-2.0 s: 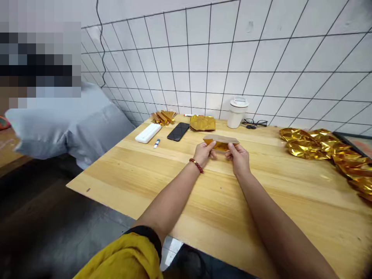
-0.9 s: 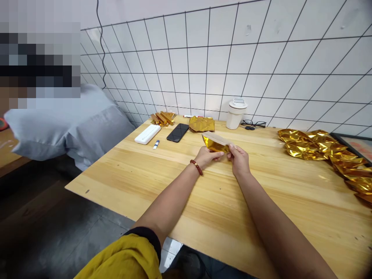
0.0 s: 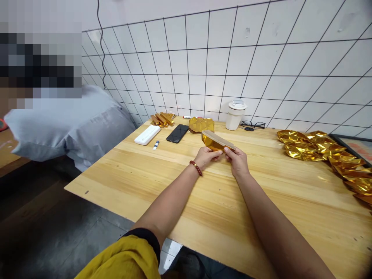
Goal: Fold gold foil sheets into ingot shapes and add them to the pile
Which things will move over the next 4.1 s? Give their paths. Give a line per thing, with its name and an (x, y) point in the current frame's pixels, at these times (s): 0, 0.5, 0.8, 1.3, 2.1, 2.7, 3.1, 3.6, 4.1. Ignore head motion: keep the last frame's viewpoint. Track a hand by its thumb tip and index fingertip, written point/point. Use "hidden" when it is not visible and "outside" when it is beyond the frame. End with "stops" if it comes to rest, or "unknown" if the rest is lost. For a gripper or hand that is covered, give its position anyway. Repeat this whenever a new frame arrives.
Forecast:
gold foil sheet: (216, 142) (217, 143) (217, 142) (214, 140) (222, 143) stops
left hand: (226, 152)/(222, 153) (226, 153)/(222, 154) (226, 154)/(222, 154) (223, 150)/(219, 151) (214, 144)/(213, 141) (213, 140)/(212, 143) stops
right hand: (225, 148)/(225, 149) (230, 144)/(230, 147) (225, 147)/(226, 148) (229, 145)/(228, 150) (229, 145)/(230, 150) (224, 146)/(223, 154) (229, 144)/(226, 152) (232, 144)/(229, 149) (228, 145)/(231, 153)

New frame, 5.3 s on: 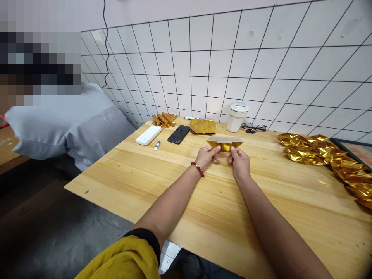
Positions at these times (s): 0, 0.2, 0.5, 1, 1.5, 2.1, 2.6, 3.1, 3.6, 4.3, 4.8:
gold foil sheet: (225, 144) (224, 143) (224, 143) (222, 143) (219, 142) (226, 143) (221, 150) stops
left hand: (223, 146)/(219, 151) (223, 146)/(219, 152) (225, 150)/(222, 153) (224, 150)/(222, 153) (223, 149)/(220, 150) (211, 144)/(212, 141) (217, 143)/(217, 146) (214, 140)/(217, 144) (218, 144)/(218, 148) (220, 146)/(218, 147) (214, 141)/(213, 145)

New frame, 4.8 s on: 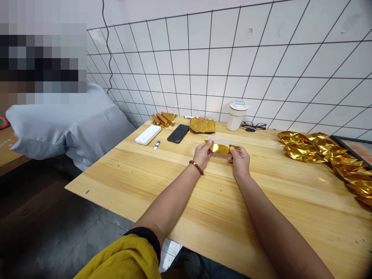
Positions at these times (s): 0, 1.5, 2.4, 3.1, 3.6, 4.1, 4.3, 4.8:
gold foil sheet: (221, 149) (212, 153) stops
left hand: (213, 140)/(213, 144) (199, 144)/(200, 139) (209, 159)/(210, 156) (209, 159)/(208, 158) (204, 156)/(207, 155) (203, 153)/(206, 153) (202, 152)/(205, 151) (205, 157)/(205, 155)
right hand: (230, 146)/(231, 148) (221, 156)/(219, 157) (218, 158)/(217, 158) (216, 158)/(216, 158) (216, 157)/(215, 158) (221, 154)/(217, 155) (220, 155)/(217, 154) (219, 157)/(215, 156)

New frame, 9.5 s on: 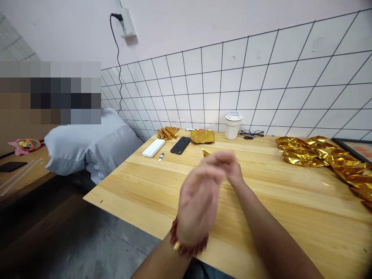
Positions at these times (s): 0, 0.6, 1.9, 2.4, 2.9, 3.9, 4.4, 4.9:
gold foil sheet: (207, 153) (217, 157) (220, 159) (218, 158) (216, 158) (220, 160) stops
left hand: (208, 182)/(226, 180) (215, 151)/(212, 153) (214, 152)/(212, 154) (212, 151)/(208, 152) (211, 155)/(206, 152) (218, 163)/(218, 153) (213, 160)/(218, 155) (220, 159)/(214, 150)
right hand: (220, 160)/(219, 164) (220, 159)/(221, 160) (226, 157)/(231, 152) (223, 158)/(225, 156) (220, 160)/(223, 158) (220, 159)/(223, 158) (221, 159)/(228, 154) (224, 157)/(230, 153)

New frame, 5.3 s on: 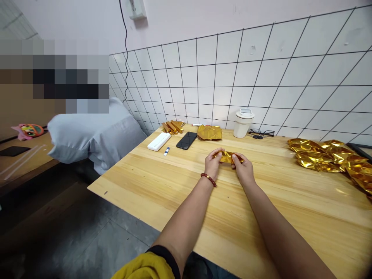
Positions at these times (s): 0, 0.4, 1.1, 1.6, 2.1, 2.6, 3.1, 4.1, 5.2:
right hand: (233, 154)/(232, 153) (234, 155)/(232, 154) (244, 151)/(236, 155) (240, 151)/(238, 160) (237, 154)/(234, 153) (240, 152)/(235, 155) (240, 152)/(236, 153) (233, 155)/(233, 157) (246, 151)/(239, 152)

